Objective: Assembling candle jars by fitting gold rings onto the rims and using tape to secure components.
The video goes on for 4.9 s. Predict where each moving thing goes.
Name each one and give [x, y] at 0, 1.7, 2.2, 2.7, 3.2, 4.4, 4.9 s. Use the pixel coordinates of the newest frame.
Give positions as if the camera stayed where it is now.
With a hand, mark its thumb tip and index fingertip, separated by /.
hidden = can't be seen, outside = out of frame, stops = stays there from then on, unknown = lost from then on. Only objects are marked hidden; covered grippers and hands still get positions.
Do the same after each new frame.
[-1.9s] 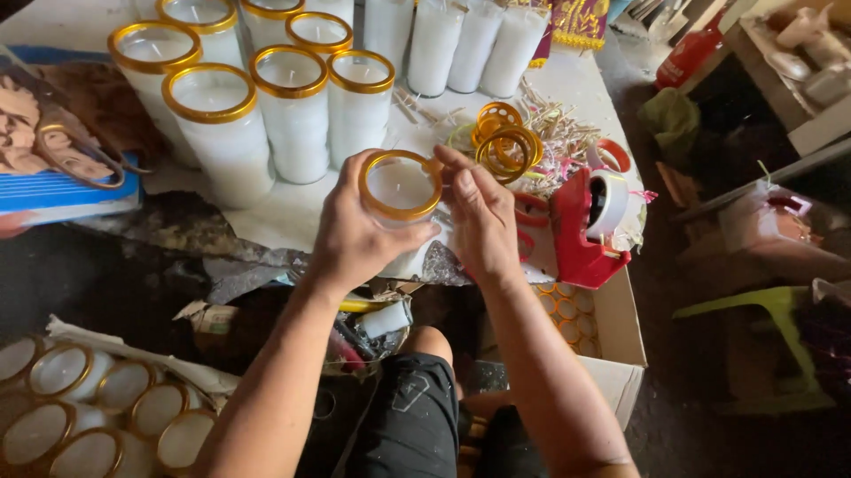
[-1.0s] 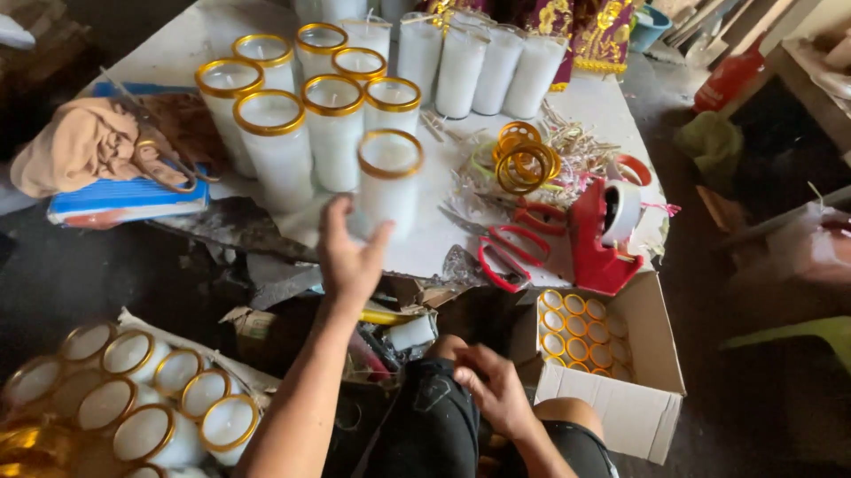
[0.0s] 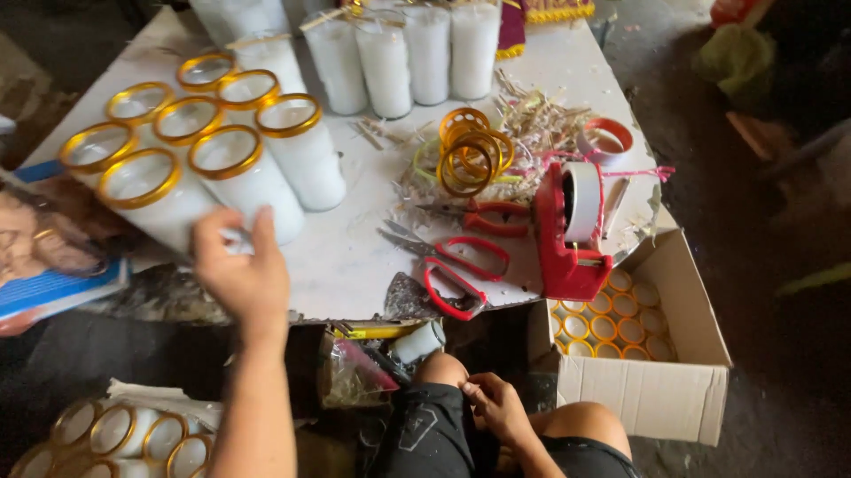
white glass candle jar: [271, 60] [358, 182] [343, 219] [359, 206] [358, 208] stops
red-handled scissors: [452, 266] [452, 266] [430, 273] [450, 237] [399, 204] [465, 245] [469, 261]
thin wooden wick stick: [259, 40] hidden [327, 187] [346, 178] [341, 178] hidden hidden
left hand: [262, 207]/[243, 218] [381, 144]/[342, 128] [382, 224]/[292, 127] [387, 254]/[322, 199] [384, 255]/[324, 200] [379, 255]/[319, 199] [382, 258]/[317, 202]
right hand: [465, 385]/[464, 383] [470, 384]/[478, 366] [433, 279]/[438, 258] [439, 259]/[444, 210] [409, 235]/[394, 198] [448, 242]/[443, 221] [478, 221]/[480, 204]

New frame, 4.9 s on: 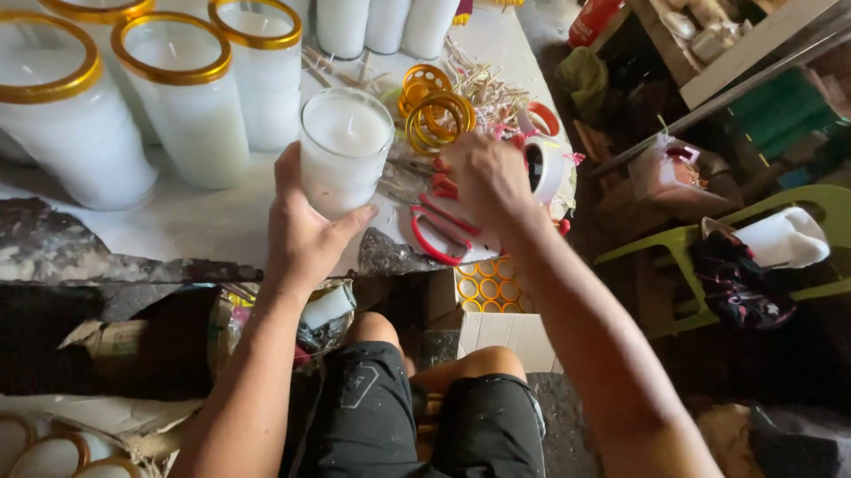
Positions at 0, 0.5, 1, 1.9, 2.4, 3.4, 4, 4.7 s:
white glass candle jar: [343, 153] [340, 149] [336, 177] [323, 194] [321, 192] [368, 169] [377, 182] [391, 148]
gold ring: [433, 126] [441, 119] [459, 187] [423, 160] [402, 149] [489, 102] [467, 96] [408, 74]
left hand: [370, 211]/[299, 138] [364, 213]/[304, 145] [340, 235]/[296, 183] [334, 247]/[279, 187] [323, 246]/[270, 180] [391, 207]/[316, 108] [405, 217]/[338, 120] [426, 187]/[318, 90]
right hand: [444, 182]/[446, 166] [458, 131]/[457, 126] [485, 197]/[478, 188] [408, 173]/[447, 128] [358, 210]/[396, 141] [453, 144]/[503, 100] [449, 131]/[510, 69] [406, 118]/[424, 83]

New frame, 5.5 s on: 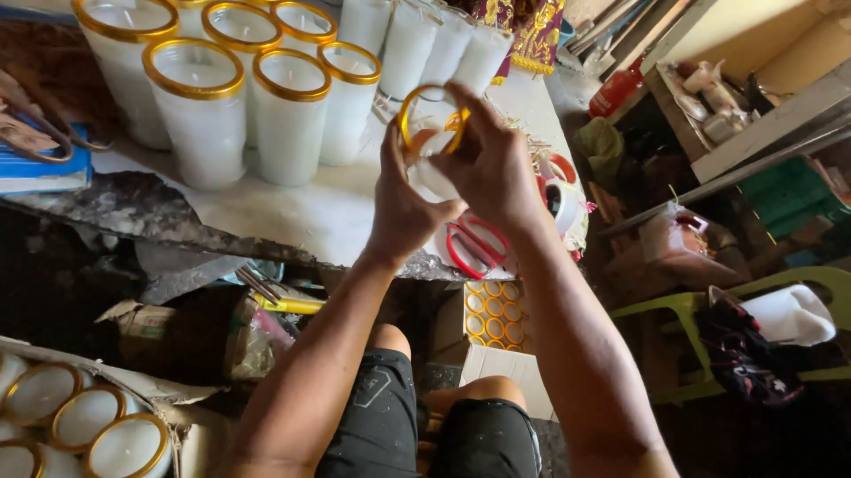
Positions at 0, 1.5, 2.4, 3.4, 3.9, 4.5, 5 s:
white glass candle jar: [432, 166] [444, 171] [379, 229] [364, 244] [363, 256] [357, 266] [379, 269]
gold ring: [433, 121] [519, 142] [395, 218] [382, 282] [425, 244] [433, 176] [402, 205]
left hand: [467, 203]/[398, 117] [461, 206]/[406, 120] [385, 279]/[325, 225] [321, 268]/[353, 266] [312, 275]/[363, 285] [347, 301]/[356, 293] [382, 311]/[358, 287]
right hand: [441, 155]/[450, 79] [493, 172]/[540, 120] [436, 211]/[446, 207] [395, 304]/[413, 272] [417, 279]/[448, 220] [420, 212]/[453, 159] [408, 222]/[431, 168]

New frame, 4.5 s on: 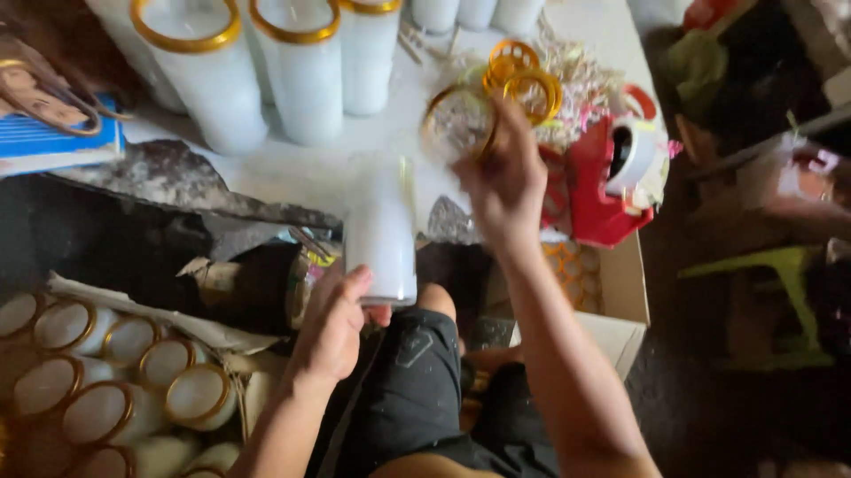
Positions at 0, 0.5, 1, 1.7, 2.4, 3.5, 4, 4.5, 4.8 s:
white glass candle jar: [380, 231] [403, 235] [415, 231] [400, 210] [392, 212] [394, 241] [400, 255] [392, 238] [438, 157]
gold ring: [460, 125] [425, 163] [456, 171] [460, 192] [411, 191] [454, 153] [433, 155] [517, 152] [546, 172]
left hand: [369, 271]/[382, 259] [403, 284]/[386, 253] [418, 281]/[383, 254] [361, 229]/[406, 230] [355, 221]/[397, 225] [359, 254]/[403, 244] [359, 260]/[398, 248] [354, 250]/[399, 234] [463, 220]/[427, 145]
right hand: [447, 169]/[484, 102] [434, 181]/[458, 115] [462, 204]/[467, 182] [462, 236]/[490, 164] [433, 204]/[455, 141] [450, 189]/[489, 116] [449, 189]/[464, 133] [506, 180]/[561, 132] [575, 171]/[584, 145]

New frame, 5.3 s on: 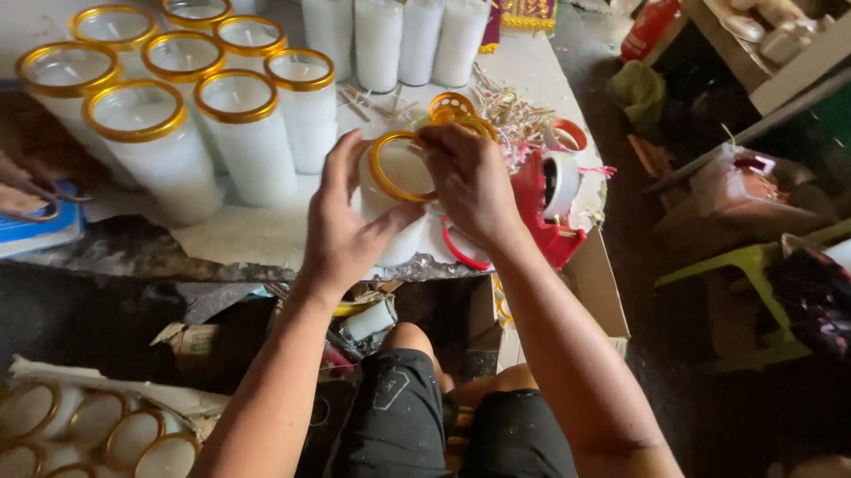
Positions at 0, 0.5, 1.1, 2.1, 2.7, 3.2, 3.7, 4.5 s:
left hand: [424, 216]/[357, 135] [424, 212]/[372, 137] [434, 217]/[368, 144] [438, 236]/[363, 181] [412, 196]/[376, 127] [443, 185]/[404, 132] [429, 282]/[434, 270] [554, 233]/[586, 259]
right hand: [423, 145]/[416, 130] [414, 148]/[405, 139] [466, 195]/[466, 181] [450, 214]/[466, 193] [445, 198]/[452, 161] [417, 214]/[419, 183] unknown

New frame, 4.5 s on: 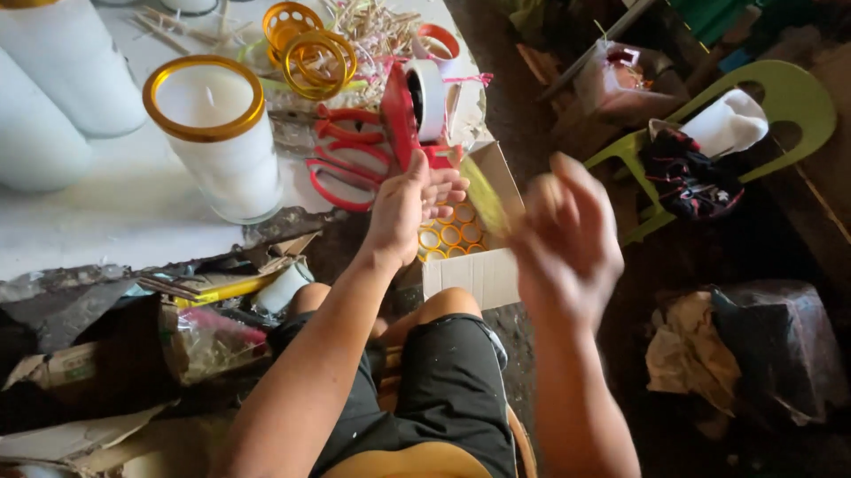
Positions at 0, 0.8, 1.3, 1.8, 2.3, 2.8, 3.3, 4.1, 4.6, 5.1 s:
white glass candle jar: [219, 139] [219, 139] [219, 139] [219, 139] [219, 139] [249, 120] [233, 128] [206, 148] [207, 143] [226, 154]
gold ring: [205, 98] [205, 98] [205, 98] [205, 98] [205, 98] [234, 90] [217, 98] [187, 108] [190, 109] [210, 119]
strip of clear tape: [484, 197] [493, 344] [415, 224] [401, 184] [399, 188] [376, 207] [358, 217] [276, 110] [212, 148] hidden
left hand: [418, 152]/[461, 174] [443, 167]/[454, 175] [130, 183]/[159, 183] [127, 129]/[146, 131] [157, 81]/[139, 74] [290, 96]/[164, 47] [273, 114]/[163, 49] [236, 144]/[164, 57] [265, 191]/[146, 65] [264, 186]/[174, 68]
right hand: [509, 231]/[557, 162] [484, 359]/[505, 322] [425, 229]/[424, 212] [410, 182]/[400, 159] [404, 187]/[399, 164] [387, 213]/[382, 189] [361, 223]/[365, 191] [287, 95]/[300, 90] [215, 155]/[202, 142] [284, 144]/[293, 137]

